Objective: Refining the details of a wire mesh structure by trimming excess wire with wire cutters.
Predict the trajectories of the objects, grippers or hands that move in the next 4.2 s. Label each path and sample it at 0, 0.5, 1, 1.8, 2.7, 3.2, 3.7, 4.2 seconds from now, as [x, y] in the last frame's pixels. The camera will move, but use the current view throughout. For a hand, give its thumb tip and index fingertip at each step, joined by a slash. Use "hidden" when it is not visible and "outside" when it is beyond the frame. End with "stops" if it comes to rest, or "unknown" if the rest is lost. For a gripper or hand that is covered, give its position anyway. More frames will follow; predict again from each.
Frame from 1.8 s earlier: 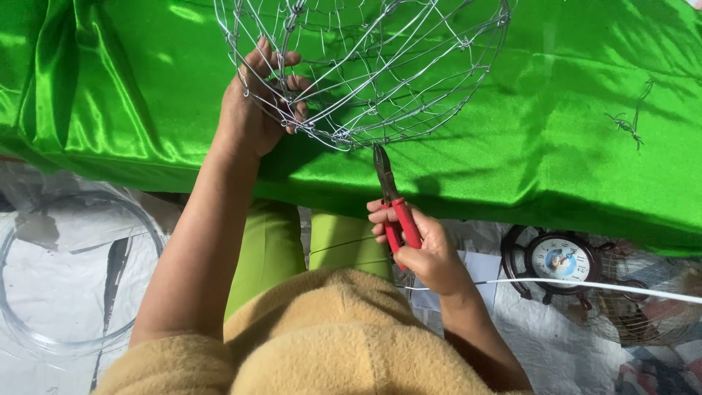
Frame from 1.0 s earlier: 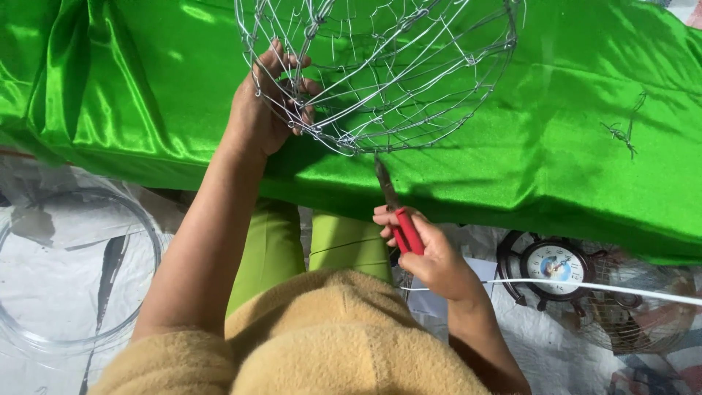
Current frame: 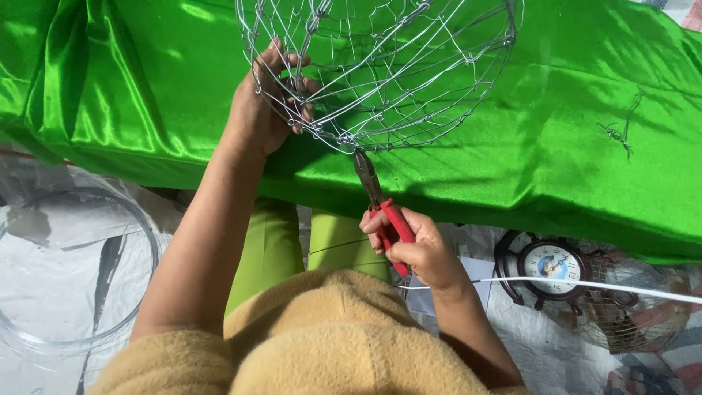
round wire mesh basket: [377, 58] [380, 58] [386, 61] [410, 63] [408, 68] [405, 69] [409, 71] [420, 71]
red-handled wire cutters: [380, 208] [373, 217] [381, 214] [378, 216] [373, 218] stops
left hand: [270, 46]/[300, 59] [270, 46]/[299, 60] [279, 48]/[306, 62] [289, 53]/[313, 57] [287, 51]/[312, 55] [287, 50]/[311, 55] [289, 52]/[314, 58] [304, 56]/[321, 52]
right hand: [393, 255]/[371, 232] [390, 269]/[359, 236] [417, 279]/[371, 214] [406, 278]/[363, 210] [398, 278]/[357, 212] [398, 281]/[356, 214] [400, 283]/[358, 217] [398, 277]/[360, 218]

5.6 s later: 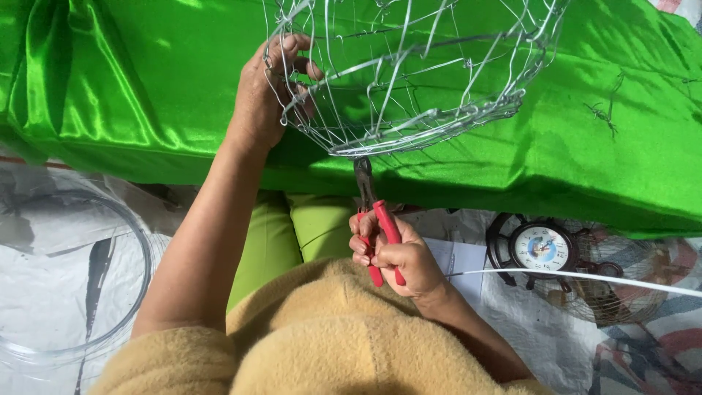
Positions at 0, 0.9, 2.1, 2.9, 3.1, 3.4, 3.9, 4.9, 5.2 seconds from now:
round wire mesh basket: [408, 59] outside outside [396, 10] [394, 12] [376, 16] [387, 18] [397, 21] [395, 18]
red-handled wire cutters: [372, 214] [378, 240] [456, 166] [474, 89] [475, 88] [477, 90] [481, 93] [476, 90] [475, 90]
left hand: [287, 43]/[307, 41] [294, 26]/[255, 5] [404, 117]/outside outside [342, 17]/outside outside outside outside outside
right hand: [381, 264]/[366, 234] [405, 298]/[357, 240] [423, 202]/[438, 152] [457, 87]/[466, 69] [452, 94]/[463, 74] [447, 101]/[462, 80] [450, 98]/[462, 85] [471, 90]/[471, 80] [469, 89]/[468, 76]

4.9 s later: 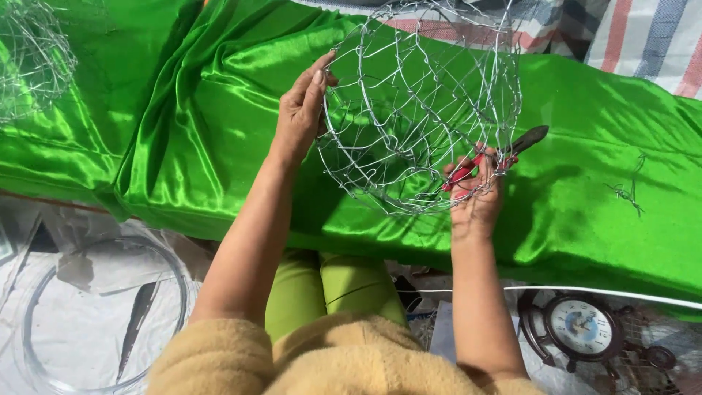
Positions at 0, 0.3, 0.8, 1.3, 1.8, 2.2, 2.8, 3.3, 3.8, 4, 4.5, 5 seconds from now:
round wire mesh basket: [417, 108] [415, 105] [400, 105] [414, 121] [410, 114] [408, 131] [406, 129] [404, 109] [398, 131] [410, 124] [428, 112] [426, 98]
red-handled wire cutters: [494, 158] [493, 158] [497, 164] [501, 184] [509, 159] [502, 168] [486, 135] [486, 128] [474, 136] [463, 123] [477, 108] [484, 105]
green satin cloth: [406, 154] [406, 154] [406, 154] [406, 154] [406, 154] [406, 154] [406, 154] [406, 154] [417, 167] [424, 166] [438, 168] [430, 158]
left hand: [321, 78]/[328, 55] [320, 80]/[327, 58] [309, 81]/[305, 54] [318, 129]/[304, 76] [281, 138]/[295, 132] [303, 65]/[320, 53] [324, 119]/[322, 82] [304, 93]/[302, 69] [350, 248]/[351, 234] [340, 202]/[343, 200] [352, 153]/[354, 150] [353, 162]/[354, 150]
right hand: [489, 159]/[488, 150] [486, 157]/[485, 147] [492, 161]/[491, 146] [497, 176]/[494, 163] [502, 151]/[506, 136] [507, 167]/[501, 146] [509, 137]/[491, 108] [500, 131]/[480, 109] [494, 130]/[475, 107] [497, 109]/[473, 96] [500, 102]/[485, 82] [485, 97]/[482, 81]

